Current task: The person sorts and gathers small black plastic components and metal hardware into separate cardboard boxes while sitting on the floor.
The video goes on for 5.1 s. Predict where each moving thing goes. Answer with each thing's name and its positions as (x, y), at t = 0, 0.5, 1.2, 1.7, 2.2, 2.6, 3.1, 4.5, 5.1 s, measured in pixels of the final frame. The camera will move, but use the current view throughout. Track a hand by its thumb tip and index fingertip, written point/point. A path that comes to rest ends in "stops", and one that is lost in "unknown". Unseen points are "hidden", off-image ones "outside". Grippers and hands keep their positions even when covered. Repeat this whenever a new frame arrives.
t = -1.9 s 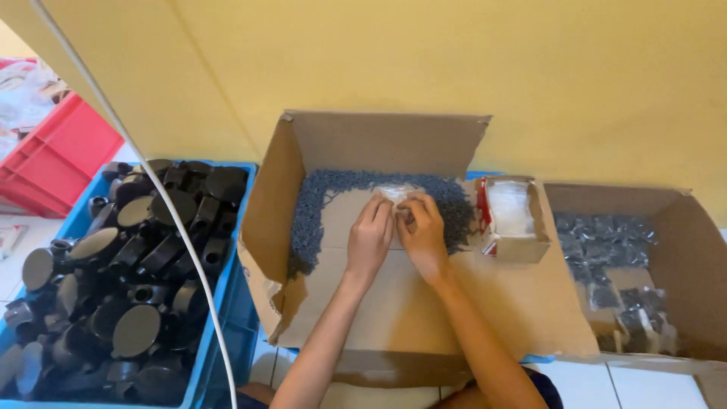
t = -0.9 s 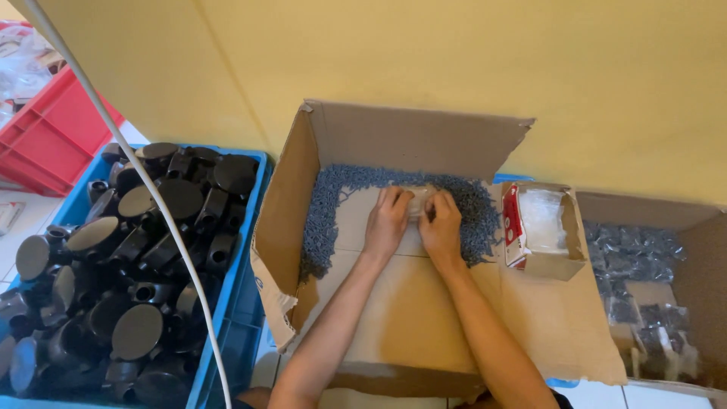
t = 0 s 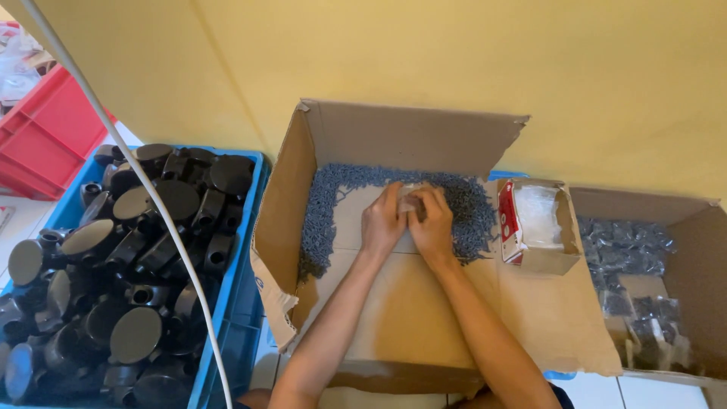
left hand: (402, 204)/(401, 186) (414, 216)/(411, 176) (409, 214)/(412, 183) (409, 212)/(406, 181) (414, 216)/(414, 206) (417, 218)/(416, 210) (412, 218)/(413, 209) (410, 203)/(411, 188) (406, 200)/(412, 188)
right hand: (410, 205)/(411, 197) (423, 196)/(423, 183) (398, 208)/(402, 215) (388, 216)/(396, 220) (386, 220)/(398, 234) (386, 225)/(398, 235) (390, 224)/(391, 222) (429, 198)/(424, 196) (431, 201)/(423, 189)

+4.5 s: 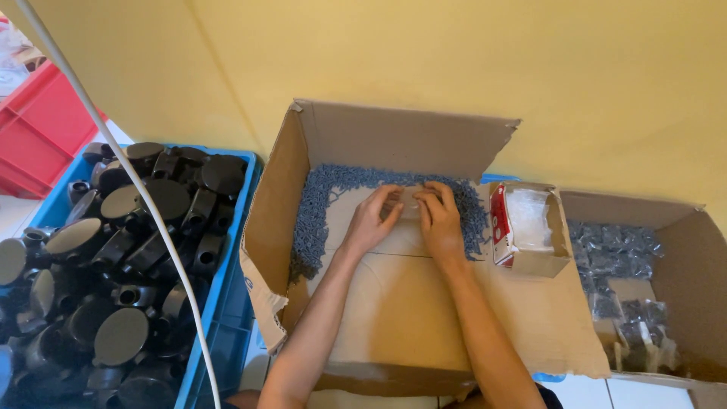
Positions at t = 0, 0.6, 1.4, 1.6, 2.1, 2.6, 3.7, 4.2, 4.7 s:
right hand: (423, 200)/(418, 199) (425, 204)/(416, 191) (414, 206)/(412, 193) (410, 209)/(412, 188) (411, 207)/(409, 203) (412, 206)/(412, 191) (455, 205)/(461, 195) (461, 204)/(460, 198) (438, 194)/(433, 187)

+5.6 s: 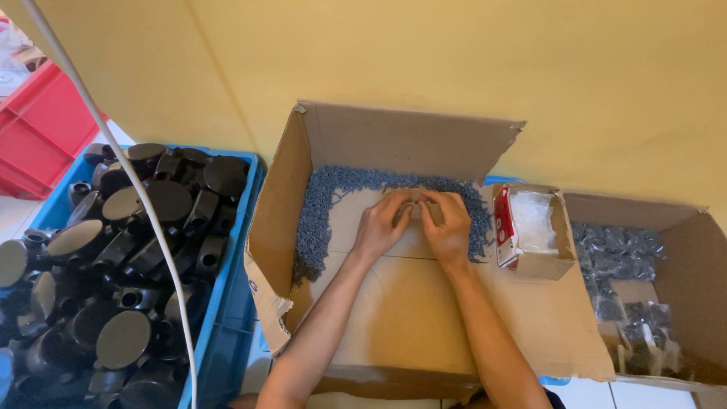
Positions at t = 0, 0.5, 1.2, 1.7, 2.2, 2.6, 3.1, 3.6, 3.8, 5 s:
small clear plastic bag: (418, 203) (421, 203) (421, 204) (421, 204) (418, 205) (416, 207) (416, 226) (412, 250) (411, 259) (403, 251)
pinch of small dark screws: (423, 198) (440, 191) hidden hidden (430, 200) (420, 204) (425, 216) hidden hidden hidden
left hand: (412, 206)/(413, 199) (410, 206)/(413, 200) (410, 206)/(412, 200) (410, 207)/(412, 201) (410, 207)/(413, 200) (408, 214)/(411, 206) (408, 229)/(411, 223) (401, 254)/(405, 247) (402, 263)/(404, 255) (405, 262)/(397, 244)
right hand: (424, 201)/(423, 193) (445, 196)/(442, 188) (450, 205)/(455, 198) (450, 193)/(451, 194) (432, 204)/(431, 198) (425, 204)/(426, 204) (429, 220)/(425, 216) (467, 275)/(470, 264) (462, 274)/(465, 272) (465, 273)/(464, 272)

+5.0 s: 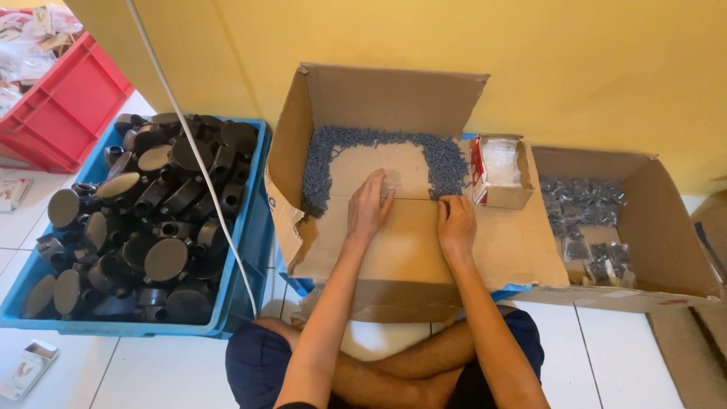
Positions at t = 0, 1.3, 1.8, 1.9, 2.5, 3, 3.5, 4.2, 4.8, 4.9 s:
right hand: (443, 203)/(442, 201) (403, 181)/(398, 176) (394, 185)/(391, 179) (397, 184)/(396, 172) (439, 210)/(438, 204) (416, 187)/(414, 184) (392, 180)/(392, 178) (461, 163)/(445, 180) (459, 200)/(453, 193) (459, 202)/(454, 193)

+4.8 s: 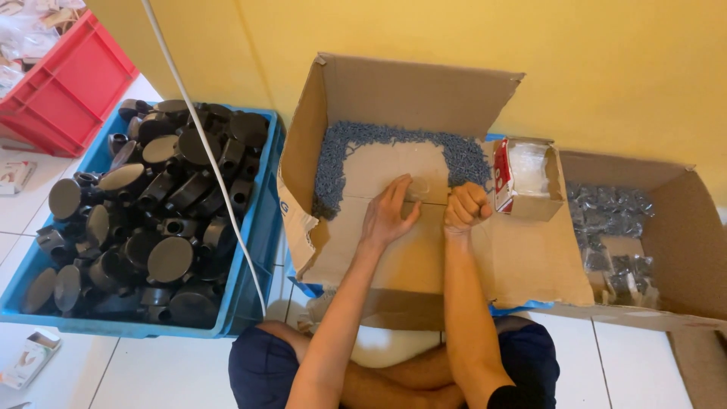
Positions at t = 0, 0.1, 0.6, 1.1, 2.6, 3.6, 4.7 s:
right hand: (491, 217)/(483, 207) (491, 219)/(483, 207) (445, 186)/(450, 180) (448, 204)/(452, 201) (429, 182)/(427, 181) (438, 204)/(440, 205) (436, 184)/(438, 179)

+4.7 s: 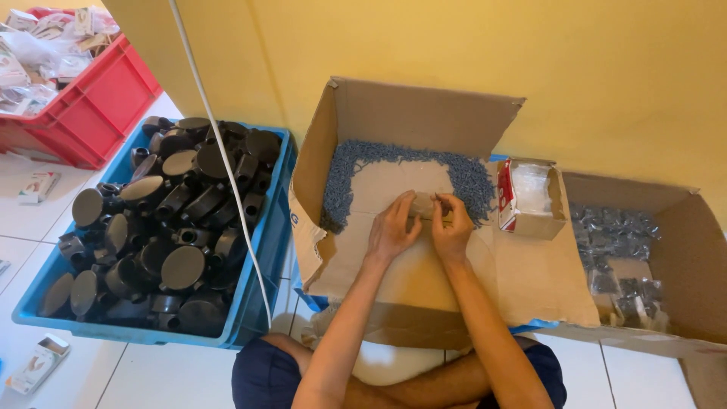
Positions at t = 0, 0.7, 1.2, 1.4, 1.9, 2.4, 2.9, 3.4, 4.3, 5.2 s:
right hand: (439, 200)/(440, 196) (438, 202)/(436, 199) (431, 206)/(428, 203) (428, 205)/(425, 202) (438, 207)/(431, 203) (437, 208)/(436, 196) (436, 207)/(429, 197) (433, 210)/(428, 198) (447, 215)/(448, 205) (448, 216)/(448, 206)

